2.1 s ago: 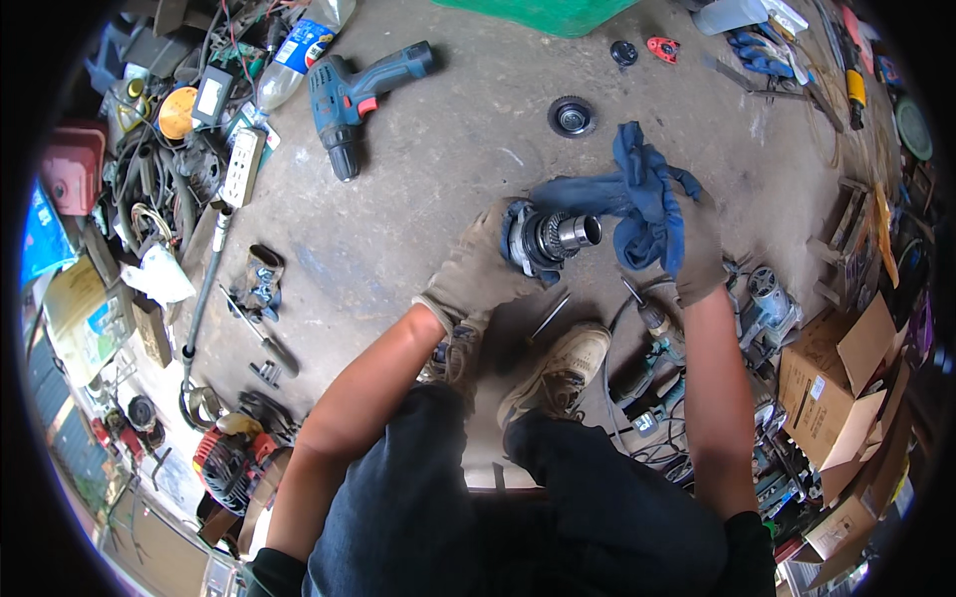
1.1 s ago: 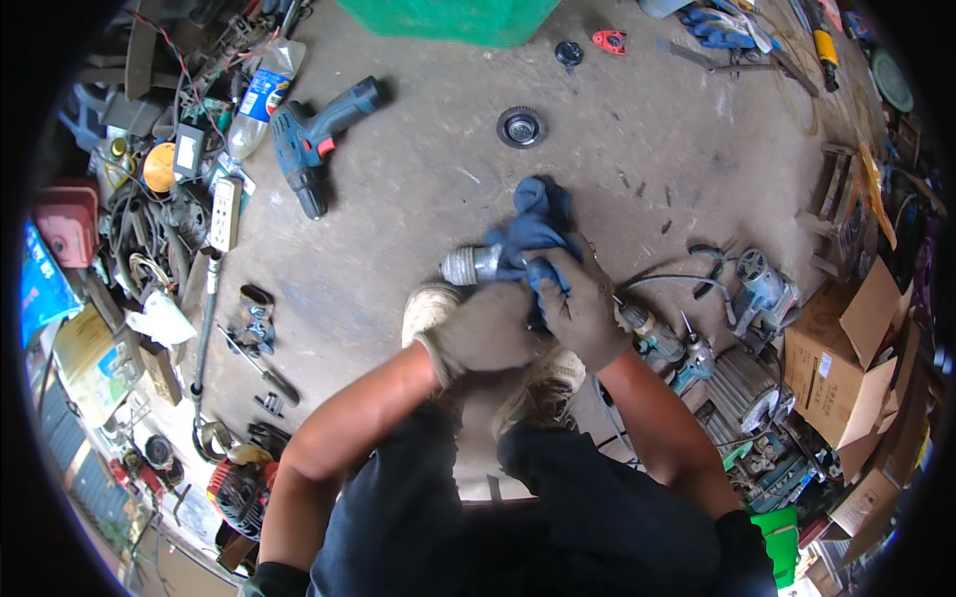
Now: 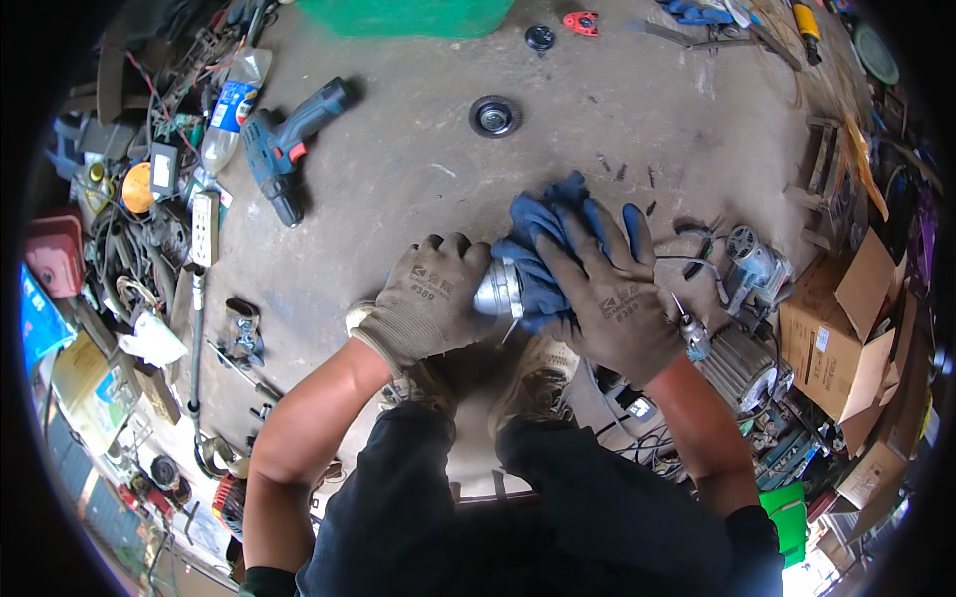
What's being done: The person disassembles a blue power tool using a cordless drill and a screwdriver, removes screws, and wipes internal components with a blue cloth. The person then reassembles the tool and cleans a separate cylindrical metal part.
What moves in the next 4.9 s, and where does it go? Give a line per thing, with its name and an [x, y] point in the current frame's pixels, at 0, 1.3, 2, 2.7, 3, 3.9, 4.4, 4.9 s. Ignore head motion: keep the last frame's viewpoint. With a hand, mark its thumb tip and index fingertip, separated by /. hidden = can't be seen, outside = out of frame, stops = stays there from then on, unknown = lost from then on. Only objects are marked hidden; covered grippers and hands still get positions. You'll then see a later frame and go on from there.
cylindrical metal gear housing: [503, 287] [455, 268] [420, 319] [437, 319] [441, 312] [456, 310] [456, 324] [418, 269]
blue cloth: [550, 242] [497, 241] [510, 254] [485, 249] [487, 258] [487, 248] [514, 269] [514, 241]
left hand: [490, 316]/[476, 250] [485, 312]/[449, 265] [379, 351]/[463, 320] [417, 351]/[468, 298] [443, 352]/[463, 303] [471, 355]/[454, 281] [449, 401]/[475, 308] [443, 316]/[433, 250]
right hand: [554, 311]/[545, 230] [473, 258]/[483, 226] [545, 227]/[517, 207] [486, 265]/[472, 212] [502, 301]/[474, 242] [510, 317]/[479, 260] [517, 284]/[485, 247] [564, 211]/[541, 194]

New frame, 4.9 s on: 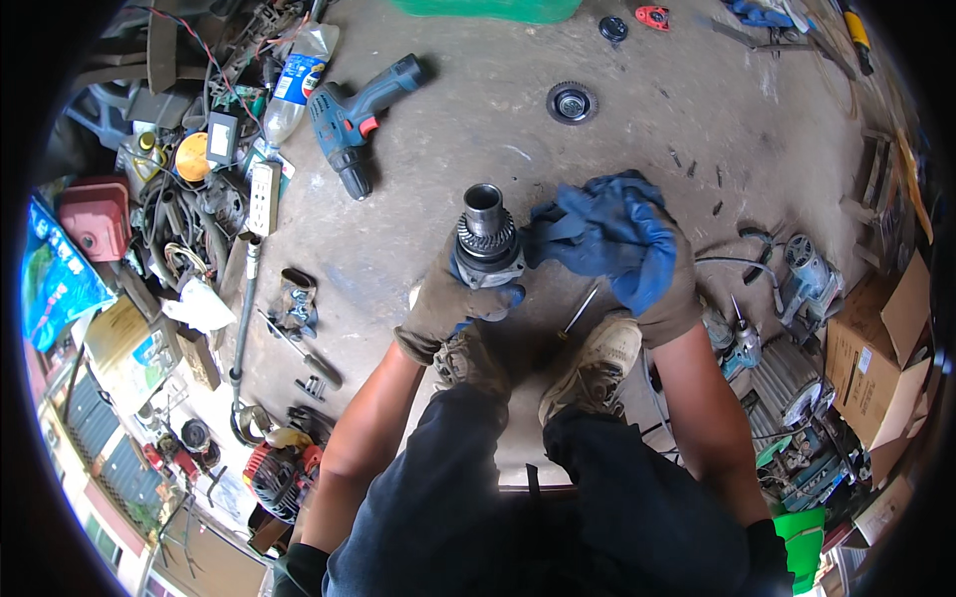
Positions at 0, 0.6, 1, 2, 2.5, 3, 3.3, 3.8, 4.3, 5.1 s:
cylindrical metal gear housing: [487, 251] [494, 263] [408, 267] [387, 267] [400, 266] [487, 263] [467, 276] [471, 283] [475, 276] [448, 279]
blue cloth: [589, 228] [542, 231] [607, 213] [493, 180] [583, 180] [559, 180] stops
left hand: [510, 300]/[502, 233] [515, 318]/[514, 256] [446, 307]/[430, 244] [429, 296]/[413, 257] [442, 299]/[429, 250] [511, 292]/[484, 216] [479, 314]/[450, 224] [455, 333]/[450, 271] [466, 349]/[460, 304] [425, 342]/[418, 310]
right hand: [637, 202]/[615, 184] [529, 264]/[517, 233] [641, 210]/[654, 185] [503, 206]/[482, 177] [579, 215]/[578, 170] [525, 321]/[512, 233] [495, 317]/[468, 253] [508, 315]/[483, 258] [511, 313]/[502, 289] [459, 319]/[441, 300]

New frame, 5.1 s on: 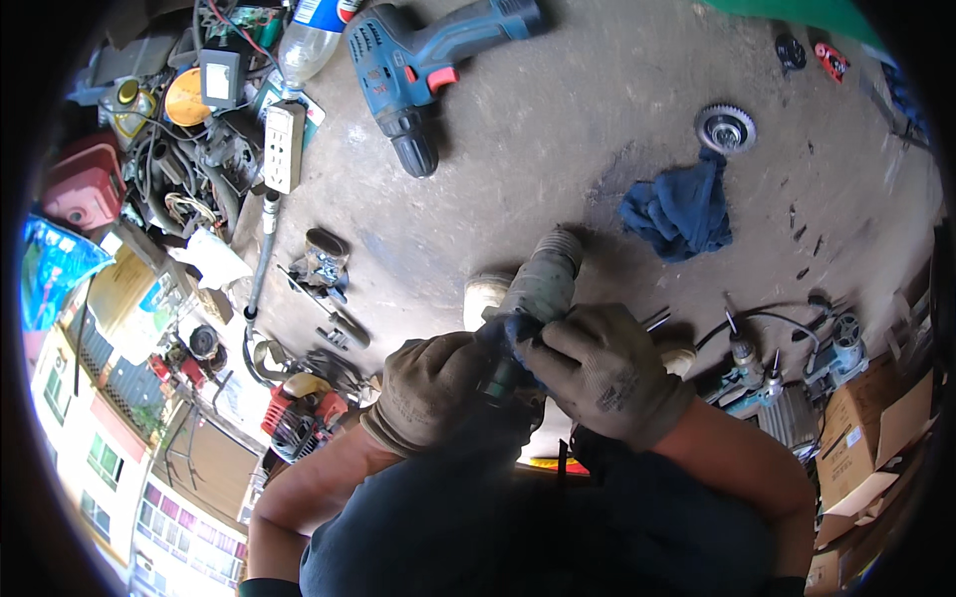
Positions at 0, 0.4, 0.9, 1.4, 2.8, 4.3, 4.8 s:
cylindrical metal gear housing: [529, 307] [524, 308] [558, 313] [555, 320] [536, 313] [510, 294] [534, 294]
blue cloth: [678, 210] [678, 210] [678, 210] [678, 210] [678, 210] [609, 285] [595, 286]
left hand: [488, 369]/[488, 340] [491, 368]/[475, 341] [522, 368]/[527, 329] [527, 352]/[525, 299] [516, 361]/[498, 321] [523, 336]/[500, 290] [536, 329]/[517, 302]
right hand: [537, 368]/[521, 341] [539, 354]/[519, 330] [597, 358]/[574, 316] [581, 358]/[582, 301] [545, 352]/[545, 291] [604, 334]/[617, 294] [582, 367]/[577, 330]

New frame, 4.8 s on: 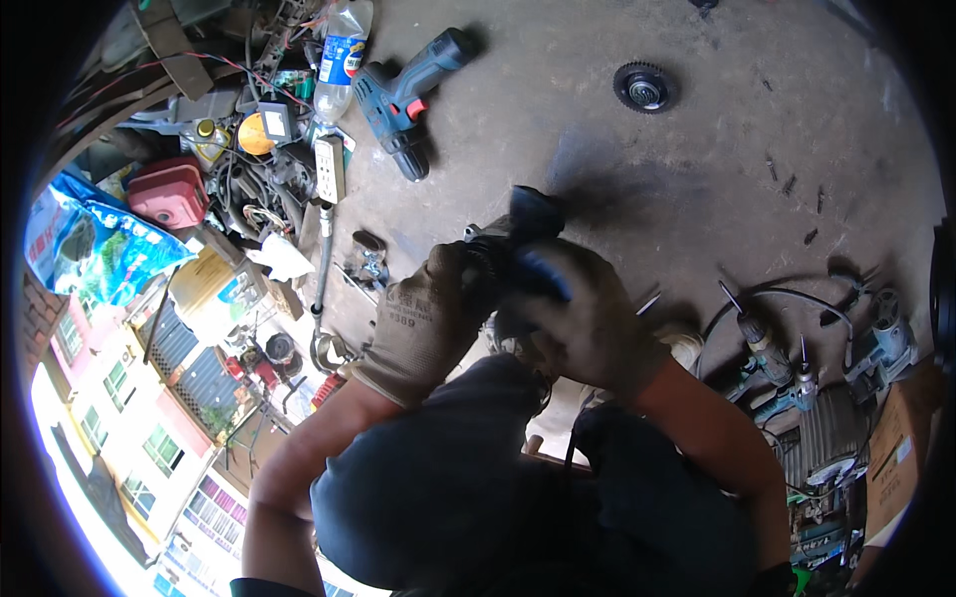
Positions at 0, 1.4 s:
cylindrical metal gear housing: [482, 257] [470, 275]
blue cloth: [530, 246] [520, 278]
left hand: [488, 286]/[466, 262] [470, 315]/[443, 262]
right hand: [529, 322]/[515, 284] [498, 309]/[491, 249]

